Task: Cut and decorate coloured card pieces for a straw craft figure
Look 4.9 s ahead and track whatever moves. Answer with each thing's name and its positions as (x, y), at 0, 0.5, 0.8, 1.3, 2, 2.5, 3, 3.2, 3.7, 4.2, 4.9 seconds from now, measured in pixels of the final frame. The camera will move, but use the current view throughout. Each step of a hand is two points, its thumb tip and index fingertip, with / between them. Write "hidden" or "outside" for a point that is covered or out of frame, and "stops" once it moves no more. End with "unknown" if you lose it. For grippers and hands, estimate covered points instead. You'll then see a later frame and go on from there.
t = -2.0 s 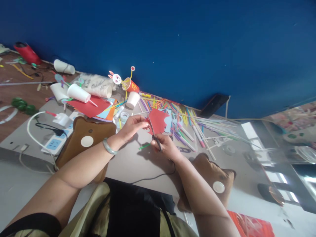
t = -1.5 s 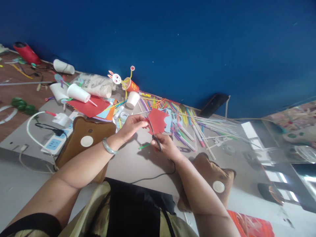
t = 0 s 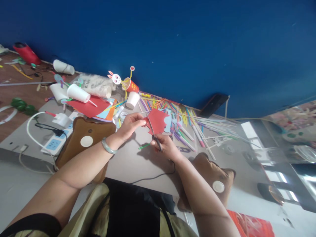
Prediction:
left hand: (146, 121)/(144, 123) (146, 120)/(143, 123) (145, 120)/(143, 122) (144, 119)/(142, 121) (147, 120)/(145, 123) (146, 119)/(144, 122) (146, 119)/(143, 123) (148, 121)/(145, 124) (150, 125)/(148, 127) stops

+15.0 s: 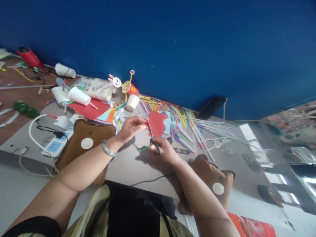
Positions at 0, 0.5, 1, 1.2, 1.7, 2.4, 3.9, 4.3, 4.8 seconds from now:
dark-handled scissors: (152, 135) (152, 135) (152, 136) (152, 136) (167, 131) (169, 130) (173, 130) (156, 134) (153, 135)
left hand: (146, 126)/(145, 128) (145, 124)/(144, 127) (145, 123)/(144, 126) (144, 123)/(144, 125) (147, 124)/(146, 127) (153, 136)/(150, 139) (155, 136)/(152, 135) (150, 125)/(148, 127) (149, 125)/(147, 127)
right hand: (149, 145)/(154, 150) (149, 145)/(154, 150) (148, 145)/(154, 151) (148, 144)/(154, 151) (155, 137)/(159, 137) (155, 137)/(159, 135) (158, 133)/(162, 134) (147, 142)/(152, 140) (147, 143)/(150, 146)

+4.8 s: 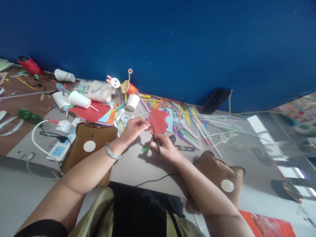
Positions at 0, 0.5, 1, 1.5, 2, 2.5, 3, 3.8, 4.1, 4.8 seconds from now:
dark-handled scissors: (155, 134) (155, 134) (154, 133) (155, 133) (154, 133) (154, 134) (154, 134) (153, 134) (153, 134) (171, 128)
left hand: (150, 125)/(148, 126) (150, 125)/(148, 127) (150, 125)/(148, 127) (150, 124)/(148, 127) (149, 125)/(148, 126) (149, 124)/(148, 125) (149, 123)/(148, 125) (148, 122)/(147, 124) (147, 122)/(147, 124) (155, 132)/(153, 136)
right hand: (149, 143)/(153, 145) (149, 143)/(153, 146) (148, 142)/(153, 146) (148, 143)/(154, 147) (149, 142)/(155, 147) (149, 144)/(156, 148) (149, 144)/(155, 148) (149, 143)/(155, 148) (148, 143)/(155, 148) (157, 134)/(162, 132)

